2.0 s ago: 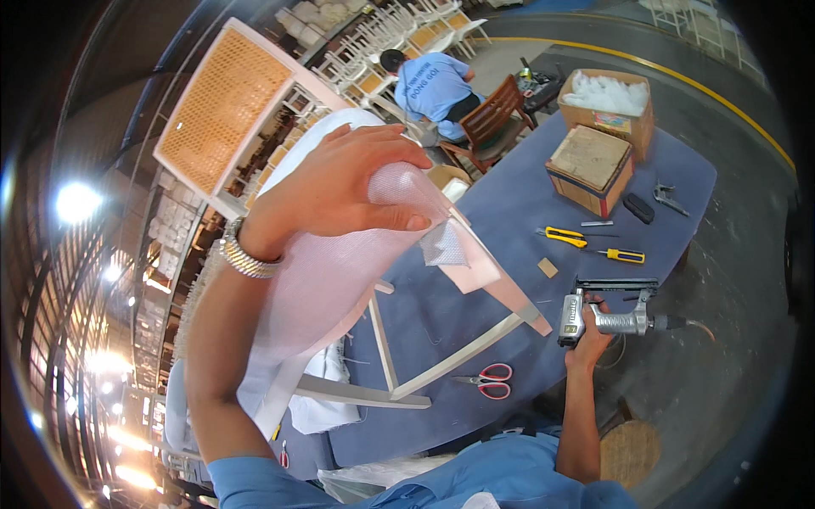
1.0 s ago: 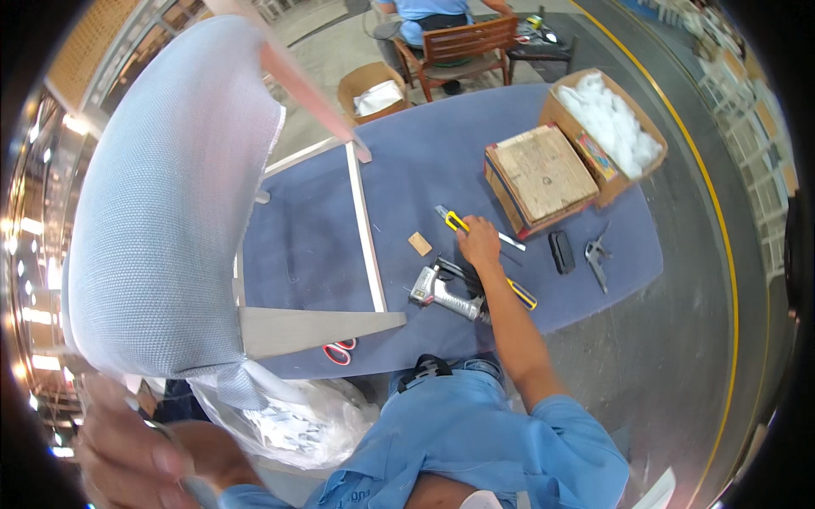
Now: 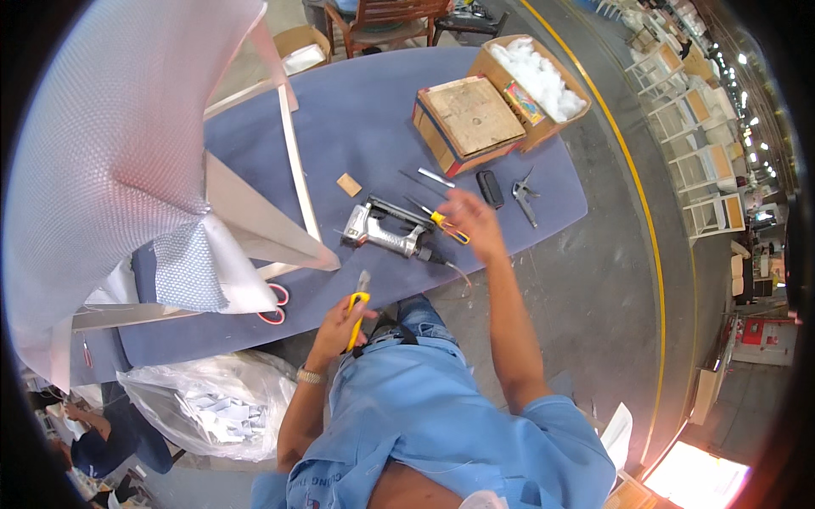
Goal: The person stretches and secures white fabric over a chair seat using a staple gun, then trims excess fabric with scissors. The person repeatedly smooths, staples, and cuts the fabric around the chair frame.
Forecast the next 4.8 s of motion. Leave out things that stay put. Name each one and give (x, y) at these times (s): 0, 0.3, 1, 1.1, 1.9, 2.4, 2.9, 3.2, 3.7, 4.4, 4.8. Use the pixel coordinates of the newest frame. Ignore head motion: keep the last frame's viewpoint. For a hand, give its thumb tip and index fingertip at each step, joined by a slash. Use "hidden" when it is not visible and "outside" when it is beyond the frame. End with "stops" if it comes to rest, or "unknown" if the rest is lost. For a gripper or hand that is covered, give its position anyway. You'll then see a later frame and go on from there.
yellow utility knife: (357, 312) (338, 299) (362, 304) (356, 309) (368, 268) (376, 259) (376, 261) (374, 259) (373, 266) stops
wooden toolbox lid: (471, 116) (468, 117) (469, 75) (462, 87) (461, 115) (464, 101) (466, 101) (468, 97) (469, 105) (460, 114) (459, 116)
left hand: (361, 303)/(367, 300) (338, 289)/(339, 286) (367, 306)/(363, 306) (363, 308)/(358, 308) (367, 268)/(340, 269) (373, 256)/(347, 256) (374, 254)/(348, 255) (374, 254)/(348, 255) (370, 266)/(345, 265) (367, 269)/(342, 262) (473, 158)/(465, 145)
right hand: (455, 206)/(450, 197) (498, 138)/(501, 137) (479, 86)/(477, 83) (467, 108)/(466, 98) (453, 155)/(441, 133) (452, 148)/(443, 130) (458, 145)/(451, 128) (461, 128)/(455, 112) (463, 123)/(457, 106) (456, 118)/(448, 107) (452, 122)/(449, 105)

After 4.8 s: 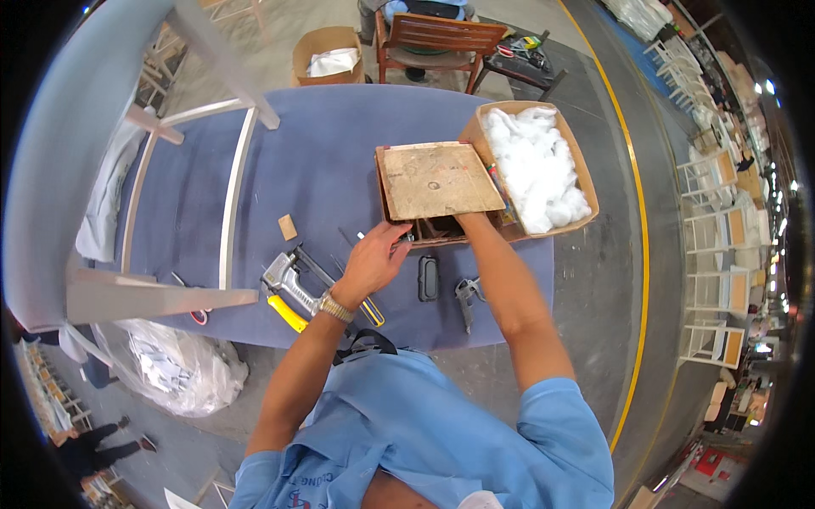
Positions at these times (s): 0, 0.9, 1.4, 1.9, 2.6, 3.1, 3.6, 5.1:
wooden toolbox lid: (439, 181) (433, 142) (421, 150) (420, 150) (447, 172) (454, 150) (455, 176) (442, 137)
silver strip of staples: hidden hidden hidden hidden (334, 216) (319, 207) stops
left hand: (404, 249)/(404, 230) (383, 177)/(392, 174) (377, 189)/(375, 188) (376, 193)/(376, 190) (339, 238)/(333, 219) (364, 206)/(355, 188) (363, 227)/(357, 214) (383, 147)/(397, 139)
right hand: (425, 187)/(433, 166) (433, 216)/(429, 212) (429, 213)/(420, 200) (427, 200)/(421, 187) (396, 173)/(393, 178) (386, 165)/(391, 166) (397, 161)/(395, 174) (404, 177)/(404, 169)

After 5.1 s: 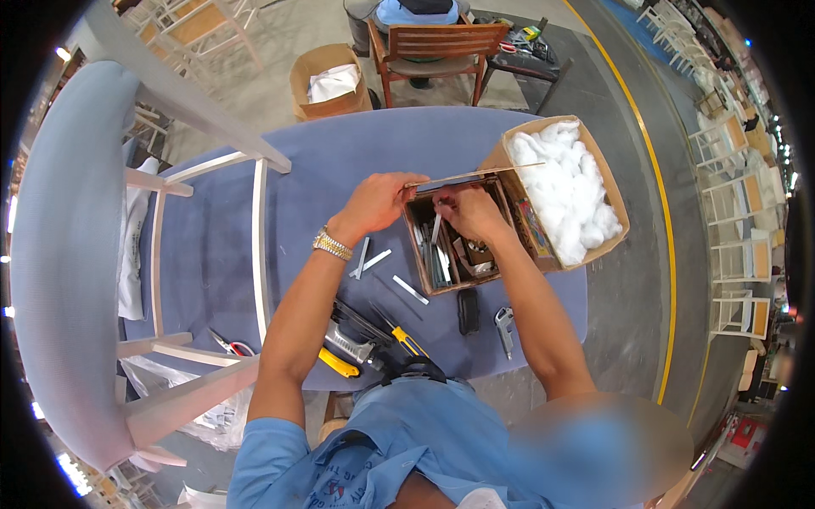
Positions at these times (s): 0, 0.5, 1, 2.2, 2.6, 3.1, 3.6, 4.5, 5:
wooden toolbox lid: (474, 174) (483, 182) (480, 187) (477, 183) (478, 185) (480, 178) (478, 179) (475, 177) (482, 188)
right hand: (437, 215)/(435, 205) (407, 202)/(407, 214) (413, 204)/(414, 209) (443, 212)/(443, 200) (432, 250)/(437, 234) (410, 197)/(411, 210) (415, 212)/(417, 220) (421, 230)/(428, 216) (395, 220)/(396, 199)

